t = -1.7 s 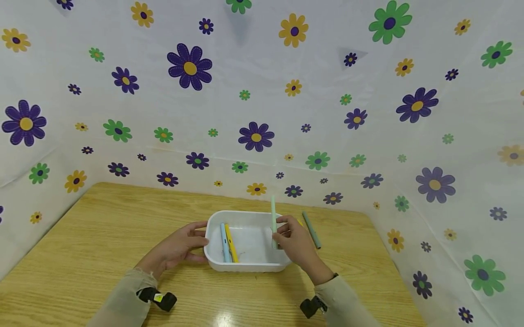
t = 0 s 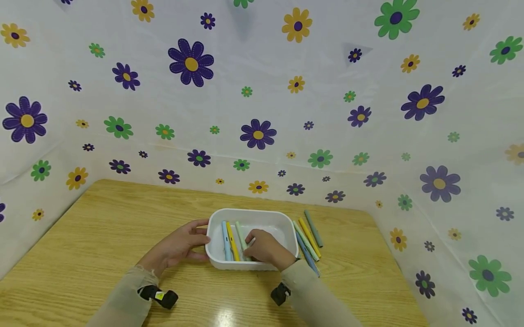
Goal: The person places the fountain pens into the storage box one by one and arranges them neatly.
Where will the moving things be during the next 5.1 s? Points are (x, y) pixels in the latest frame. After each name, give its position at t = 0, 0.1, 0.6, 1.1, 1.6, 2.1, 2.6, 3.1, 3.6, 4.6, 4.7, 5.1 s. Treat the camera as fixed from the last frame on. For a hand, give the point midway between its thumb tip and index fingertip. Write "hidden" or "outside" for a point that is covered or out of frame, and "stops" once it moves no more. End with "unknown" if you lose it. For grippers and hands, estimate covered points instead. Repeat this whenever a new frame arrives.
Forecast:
gray-green fountain pen: (314, 228) (314, 228) (314, 228) (314, 228) (314, 228) (314, 228) (314, 228) (314, 228) (314, 228) (323, 234) stops
right hand: (246, 247) (246, 247) (243, 248) (251, 240) (285, 217) (314, 216) (327, 223) (328, 229) (316, 229) (325, 241) (326, 241) (324, 234)

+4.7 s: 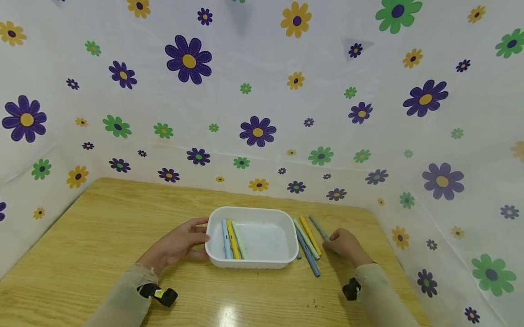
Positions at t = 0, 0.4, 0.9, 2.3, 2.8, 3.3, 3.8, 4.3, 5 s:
gray-green fountain pen: (323, 233) (321, 234) (325, 240) (330, 226) (331, 223) (331, 219) (332, 218) (330, 218) (311, 220)
right hand: (327, 240) (325, 233) (325, 245) (329, 222) (330, 218) (332, 214) (332, 214) (329, 214) (310, 216)

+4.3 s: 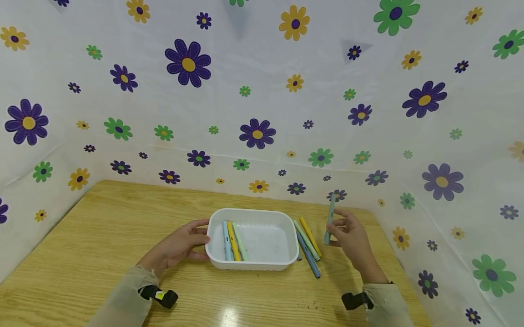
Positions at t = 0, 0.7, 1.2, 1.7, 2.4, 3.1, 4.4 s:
gray-green fountain pen: (330, 219) (311, 222) (284, 223) (272, 230) (258, 238) (244, 240) (242, 242)
right hand: (329, 215) (310, 217) (285, 219) (273, 226) (258, 236) (247, 238) (248, 237)

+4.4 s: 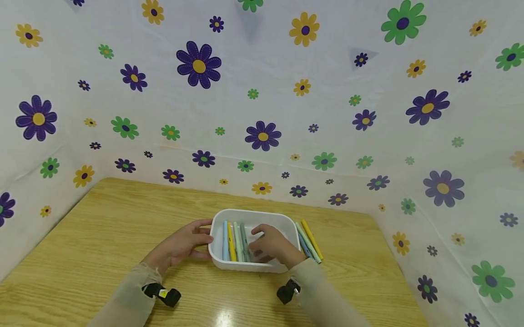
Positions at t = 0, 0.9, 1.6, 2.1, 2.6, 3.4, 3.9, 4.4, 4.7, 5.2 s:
yellow fountain pen: (313, 239) (313, 239) (313, 239) (313, 239) (317, 241) (323, 241) (325, 240) stops
right hand: (251, 238) (313, 220) (325, 235) (313, 238) (318, 241) (331, 239) (331, 233) (330, 237) (326, 239) (326, 241)

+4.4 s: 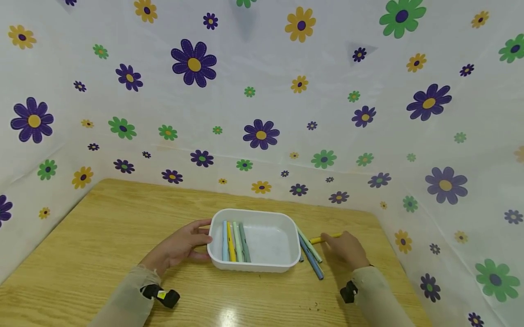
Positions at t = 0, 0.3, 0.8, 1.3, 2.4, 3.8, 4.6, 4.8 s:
yellow fountain pen: (326, 238) (325, 239) (327, 240) (327, 242) (326, 243) (330, 229) stops

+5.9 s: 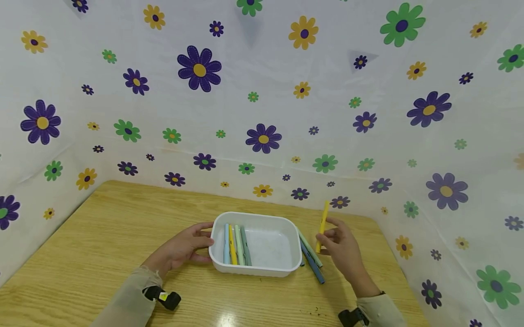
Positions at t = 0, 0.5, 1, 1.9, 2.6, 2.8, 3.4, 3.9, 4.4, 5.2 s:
yellow fountain pen: (323, 227) (306, 227) (287, 231) (263, 244) (257, 246) stops
right hand: (320, 224) (304, 224) (285, 228) (263, 247) (258, 251) (258, 251) (255, 249) (290, 227) (322, 242) (316, 251)

